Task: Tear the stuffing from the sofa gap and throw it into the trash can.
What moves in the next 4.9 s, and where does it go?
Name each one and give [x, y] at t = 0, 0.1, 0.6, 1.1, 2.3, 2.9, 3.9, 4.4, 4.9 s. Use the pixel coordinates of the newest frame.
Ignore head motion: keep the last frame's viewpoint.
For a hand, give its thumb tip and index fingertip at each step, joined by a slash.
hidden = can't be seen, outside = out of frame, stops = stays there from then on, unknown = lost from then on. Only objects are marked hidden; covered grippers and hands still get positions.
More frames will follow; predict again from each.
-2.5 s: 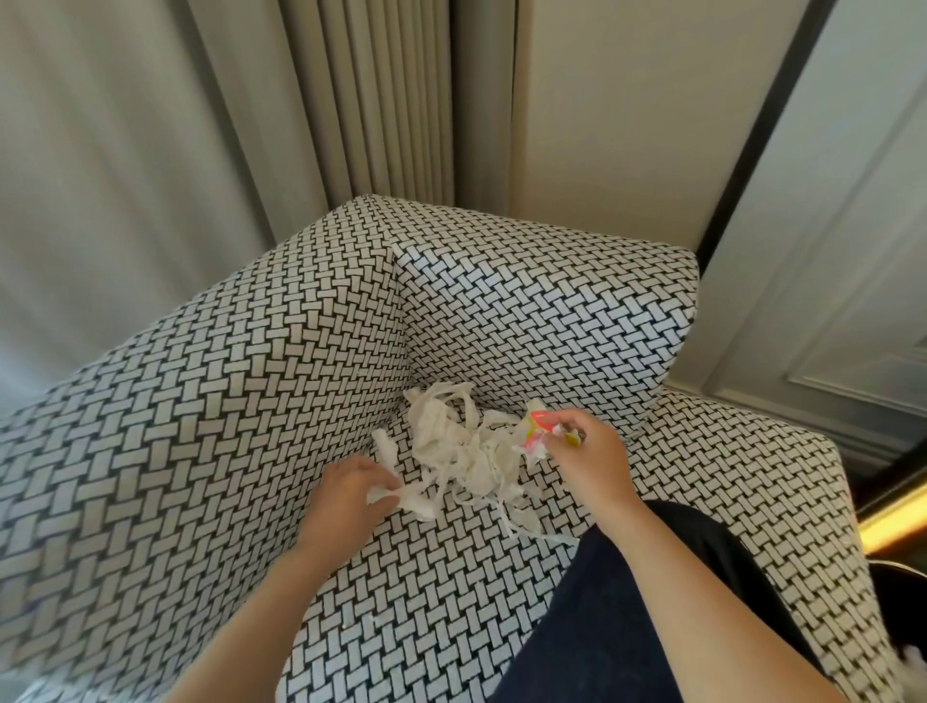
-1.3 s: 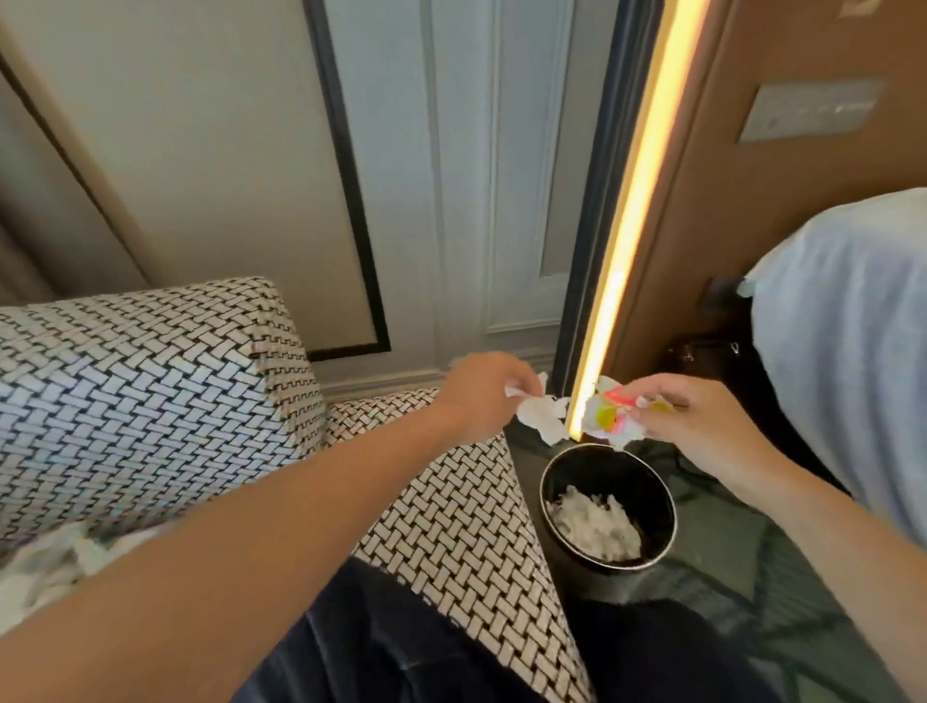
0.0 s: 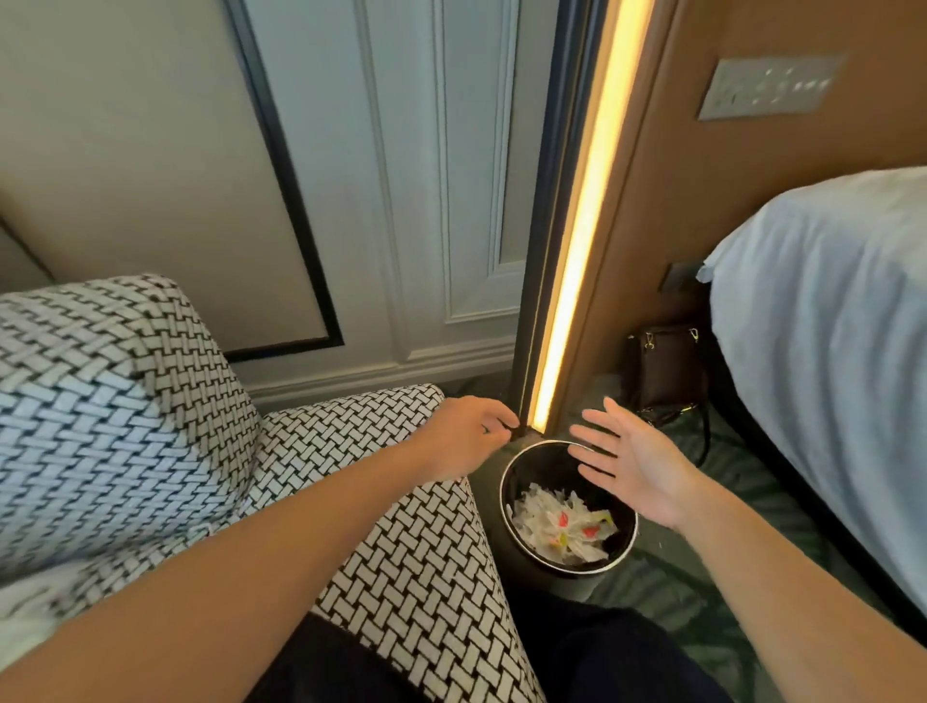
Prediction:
large crumpled white tissue: outside outside outside outside outside outside outside [245, 388] [559, 348]
white tissue wad: outside outside outside outside outside outside [67, 567] [394, 463] [589, 459]
left hand: [508, 426]/[522, 416] [475, 421]/[492, 413] [50, 501]/[98, 478] outside outside outside outside [184, 421]/[223, 376] [522, 378]/[537, 344]
right hand: [596, 403]/[577, 411] [573, 393]/[557, 394] [186, 411]/[175, 405] outside outside outside [96, 544]/[98, 502] [412, 442]/[411, 412] [607, 453]/[608, 438]

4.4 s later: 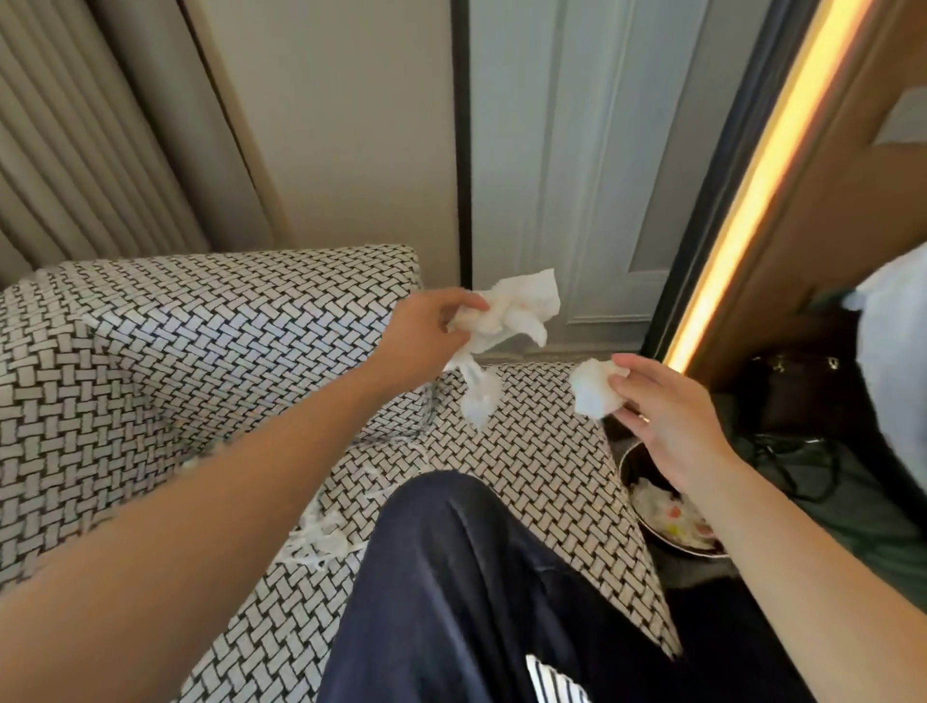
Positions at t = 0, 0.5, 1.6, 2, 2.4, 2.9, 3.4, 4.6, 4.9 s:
large crumpled white tissue: [503, 317] [719, 331] [733, 446] [707, 465] hidden hidden hidden hidden hidden
white tissue wad: [595, 388] [735, 432] [749, 468] hidden hidden hidden hidden hidden hidden
torn white tissue strip: hidden hidden hidden hidden hidden hidden [184, 529] [290, 516] [290, 510]
shredded white tissue clump: hidden hidden hidden hidden [291, 475] [291, 475] [281, 483] [305, 444] [321, 444]
left hand: [459, 335]/[486, 308] [684, 351]/[700, 325] [737, 439]/[749, 409] [700, 433]/[698, 412] [580, 387]/[587, 376] [260, 445]/[276, 432] [182, 577]/[196, 559] [281, 528]/[274, 495] [278, 513]/[276, 474]
right hand: [610, 375]/[610, 354] [752, 430]/[754, 418] [777, 462]/[743, 467] [760, 460]/[729, 463] [620, 381]/[608, 376] [297, 431]/[291, 432] [269, 528]/[269, 500] [316, 435]/[312, 434] [328, 435]/[331, 434]

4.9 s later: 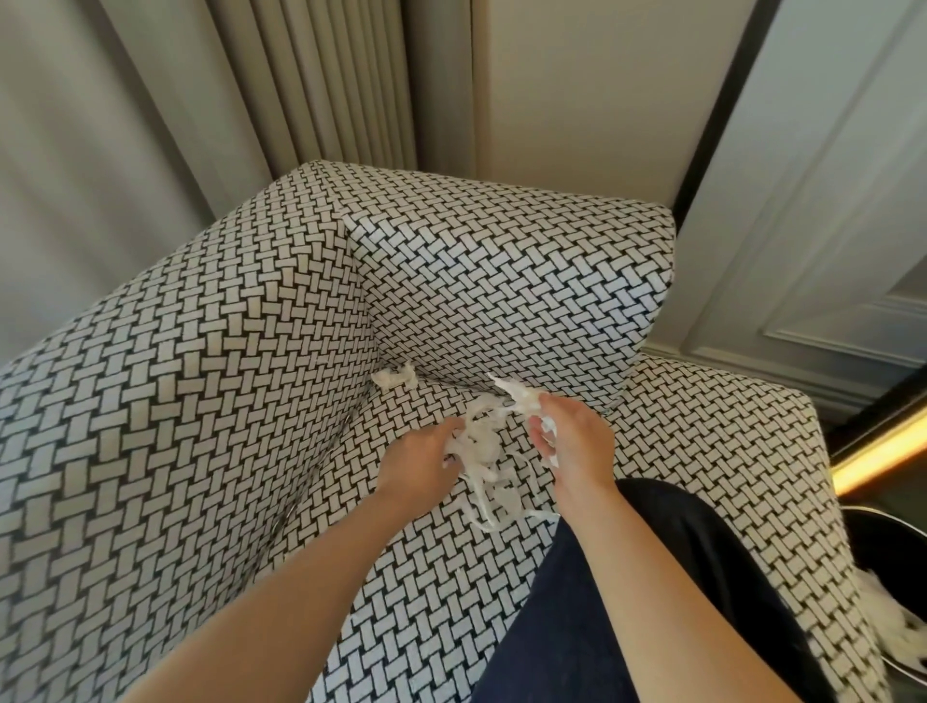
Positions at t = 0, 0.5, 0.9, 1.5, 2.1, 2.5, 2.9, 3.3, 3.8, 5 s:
torn white tissue strip: [472, 452] [469, 449] [542, 369] outside outside outside hidden hidden hidden hidden
shredded white tissue clump: [527, 403] [532, 401] [687, 385] outside outside outside hidden hidden hidden hidden
bunch of white tissue shreds: hidden hidden hidden hidden hidden hidden hidden [474, 503] [474, 503] [464, 477]
thin white tissue strip: hidden hidden hidden hidden hidden hidden hidden hidden [506, 501] [557, 469]
left hand: [460, 451]/[463, 413] [448, 430]/[465, 420] [531, 340]/[544, 331] [905, 440]/[923, 446] outside outside [898, 459]/[906, 444] [628, 379]/[644, 370] [451, 456]/[431, 390] [454, 470]/[447, 457]
right hand: [539, 397]/[536, 396] [546, 398]/[539, 396] [686, 371]/[687, 368] outside outside outside outside [770, 375]/[756, 366] [553, 427]/[555, 437] [542, 444]/[545, 447]

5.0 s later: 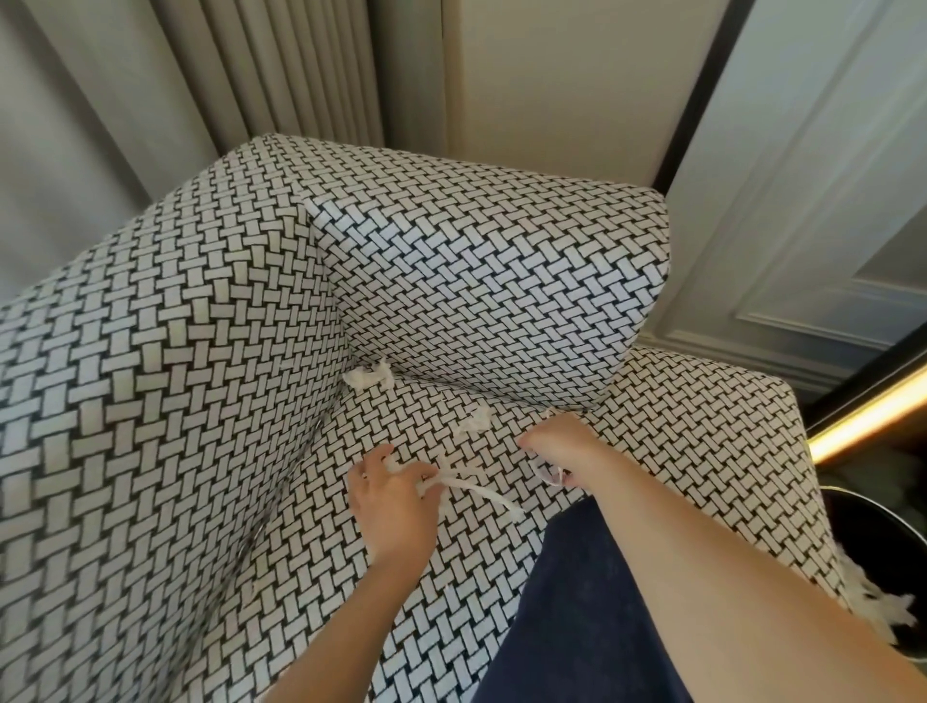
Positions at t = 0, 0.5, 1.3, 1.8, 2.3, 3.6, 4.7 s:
bunch of white tissue shreds: [449, 483] [439, 473] [407, 401] [388, 388] [433, 465] [895, 482] outside
thin white tissue strip: [547, 471] [541, 429] [531, 420] [516, 408] [524, 412] [912, 549] hidden
left hand: [439, 478]/[430, 462] [422, 462]/[428, 456] [398, 401]/[384, 342] [368, 385]/[378, 368] [428, 480]/[450, 450] [893, 469]/[863, 458] outside
right hand: [531, 445]/[533, 446] [537, 403]/[527, 406] [532, 373]/[511, 384] [519, 358]/[488, 377] [525, 362]/[496, 378] outside/[900, 494] outside

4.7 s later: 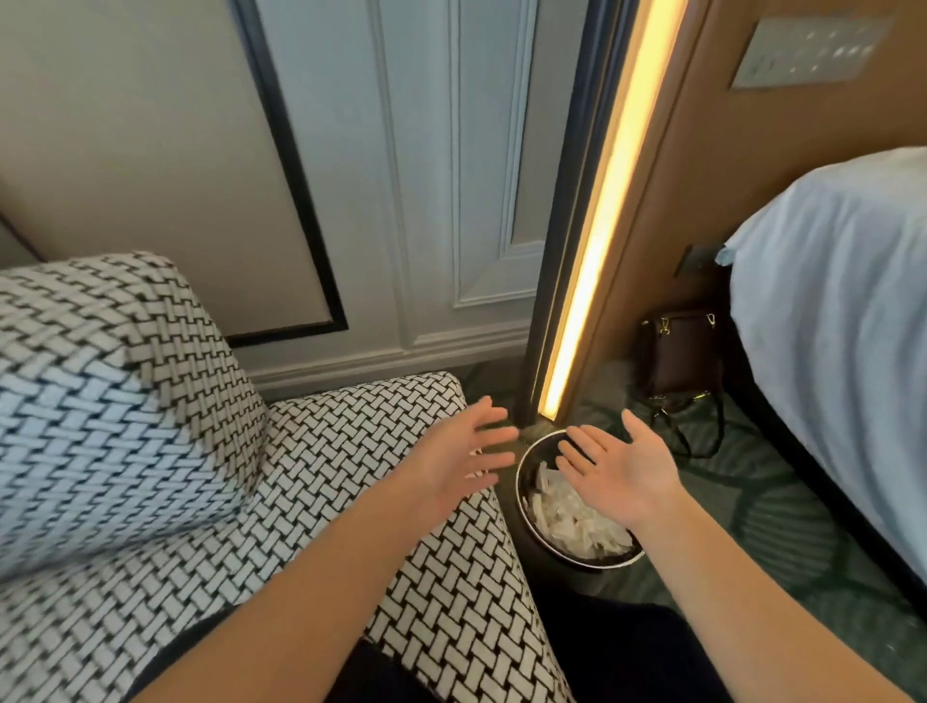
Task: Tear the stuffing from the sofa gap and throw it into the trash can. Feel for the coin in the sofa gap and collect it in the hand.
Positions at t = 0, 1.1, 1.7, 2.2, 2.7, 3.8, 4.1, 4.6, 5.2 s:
left hand: [489, 403]/[510, 410] outside outside outside outside outside outside outside outside
right hand: [620, 409]/[581, 426] outside outside outside outside outside outside outside outside

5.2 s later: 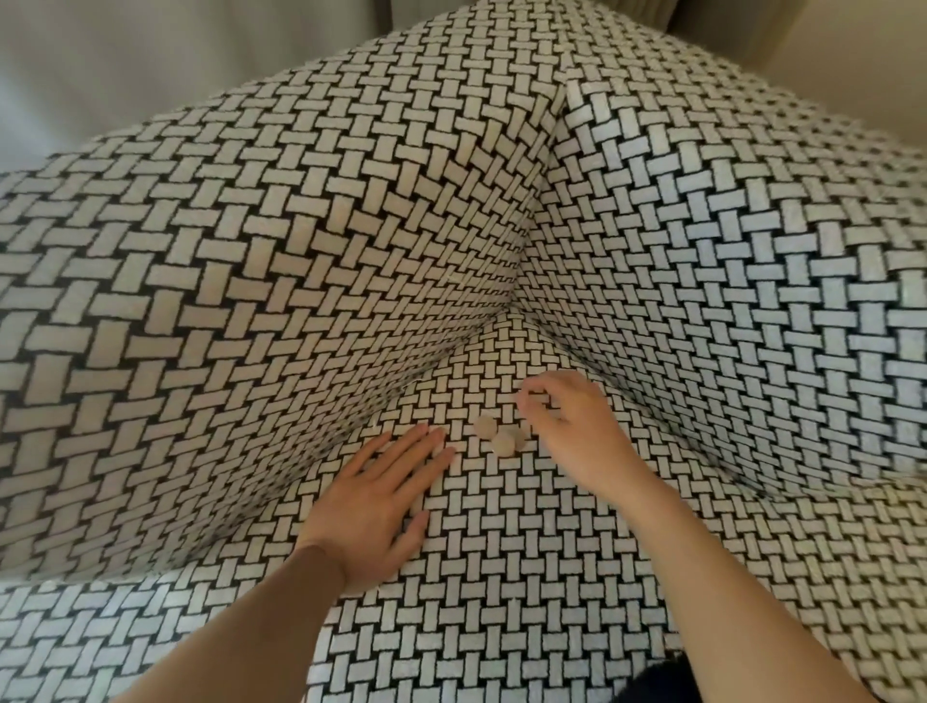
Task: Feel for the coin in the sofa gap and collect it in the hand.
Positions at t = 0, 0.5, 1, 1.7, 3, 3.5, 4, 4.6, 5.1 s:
right hand: [518, 391]/[512, 379] [548, 360]/[576, 339] [539, 341]/[581, 343] [537, 327]/[581, 344] [589, 382]/[613, 380] [584, 382]/[628, 379] [587, 397]/[616, 386] [573, 386]/[617, 379] [516, 456]/[532, 412]

